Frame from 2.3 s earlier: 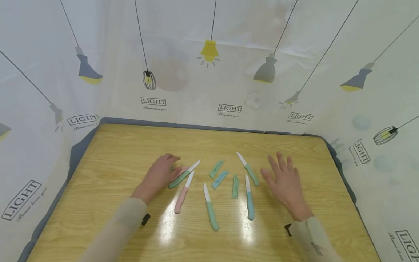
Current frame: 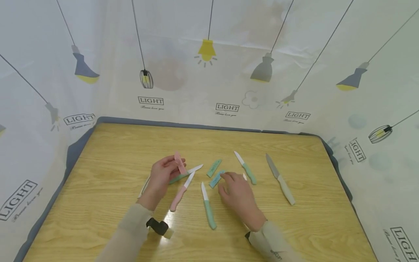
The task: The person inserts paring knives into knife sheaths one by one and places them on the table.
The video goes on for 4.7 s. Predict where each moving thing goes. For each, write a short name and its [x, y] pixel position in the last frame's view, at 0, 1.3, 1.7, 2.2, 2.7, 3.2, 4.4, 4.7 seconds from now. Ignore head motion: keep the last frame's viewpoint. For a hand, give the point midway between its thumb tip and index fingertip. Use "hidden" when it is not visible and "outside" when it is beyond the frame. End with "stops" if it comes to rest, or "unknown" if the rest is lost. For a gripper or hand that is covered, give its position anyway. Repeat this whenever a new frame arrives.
pink knife sheath: [180, 164] [168, 162] [168, 161] [168, 160] [175, 161] [179, 164] [192, 162] [194, 162]
pink paring knife: [182, 191] [189, 185] [188, 185] [195, 182] [213, 183] [220, 183] [210, 192] [210, 192]
green paring knife: [187, 173] [187, 173] [183, 173] [180, 172] [171, 166] stops
left hand: [181, 157] [169, 156] [169, 155] [170, 153] [175, 153] [184, 153] [195, 153] [198, 153]
right hand: [221, 178] [181, 192] [186, 191] [196, 185] [212, 181] [219, 180] [208, 189] [208, 189]

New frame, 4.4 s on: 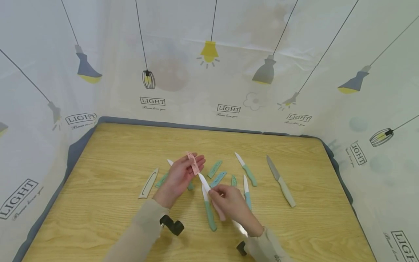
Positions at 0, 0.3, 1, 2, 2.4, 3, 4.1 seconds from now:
pink knife sheath: [193, 163] [195, 163] [198, 164] [200, 164] [201, 163] [203, 166] [204, 167]
left hand: [196, 154] [199, 154] [201, 156] [204, 156] [205, 156] [207, 159] [208, 161]

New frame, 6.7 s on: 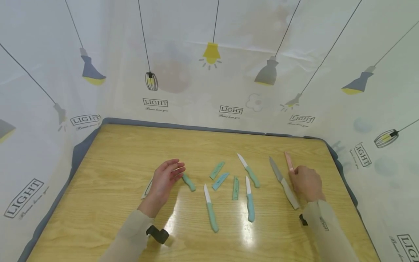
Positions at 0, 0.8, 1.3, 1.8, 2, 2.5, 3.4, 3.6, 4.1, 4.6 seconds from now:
green knife sheath: [217, 170] [217, 170] [217, 170] [222, 165] [223, 165] [222, 165] [212, 164] [209, 164] [206, 168] [203, 171]
left hand: [179, 161] [198, 156] [214, 157] [220, 163] [219, 165] [217, 167] [212, 161] [211, 161] [208, 162] [205, 165]
right hand: [289, 172] [287, 172] [279, 178] [274, 180] [274, 180] [271, 182] [255, 189] [252, 189] [255, 179] [250, 168]

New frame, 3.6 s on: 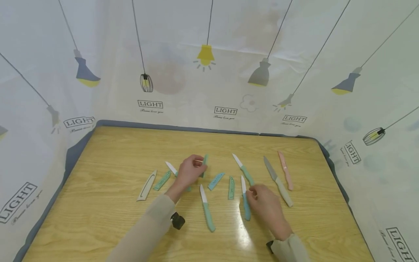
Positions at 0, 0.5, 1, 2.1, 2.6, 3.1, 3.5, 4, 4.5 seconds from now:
green knife sheath: [205, 164] [202, 167] [199, 171] [197, 171] [199, 171] [201, 169] [202, 169] [203, 168] [204, 166]
green paring knife: [244, 170] [244, 170] [243, 168] [243, 168] [243, 173] [237, 181] [231, 186] [224, 192] [218, 197]
left hand: [206, 161] [204, 163] [201, 165] [199, 166] [201, 165] [203, 163] [204, 163] [205, 162] [206, 161]
right hand: [247, 188] [250, 179] [246, 168] [244, 169] [244, 173] [236, 181] [230, 187] [221, 189] [216, 193]

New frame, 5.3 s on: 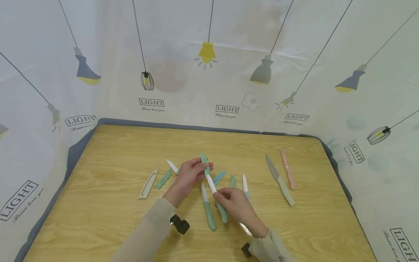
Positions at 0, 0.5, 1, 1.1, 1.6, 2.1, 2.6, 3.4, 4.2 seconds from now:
green knife sheath: [205, 164] [205, 164] [206, 164] [206, 164] [207, 165] [205, 163] [206, 164] [207, 168] [212, 170]
green paring knife: [216, 196] [215, 194] [214, 192] [214, 192] [213, 189] [212, 186] [212, 187] [211, 187] [216, 186]
left hand: [207, 160] [208, 160] [208, 161] [209, 161] [210, 162] [208, 160] [209, 161] [209, 164] [214, 167]

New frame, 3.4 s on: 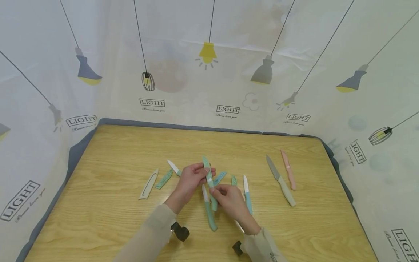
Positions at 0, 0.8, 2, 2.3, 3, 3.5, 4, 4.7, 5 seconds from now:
green knife sheath: [208, 168] [213, 171] [286, 158] [292, 157] [294, 161] stops
green paring knife: [211, 187] [217, 187] [289, 171] [297, 169] [298, 172] stops
left hand: [210, 165] [215, 167] [189, 163] [181, 163] [172, 163] [164, 158] [157, 160] [156, 178] [155, 178]
right hand: [211, 188] [218, 187] [286, 171] [292, 169] [295, 174] [297, 173] [292, 173] [287, 175] [287, 176]

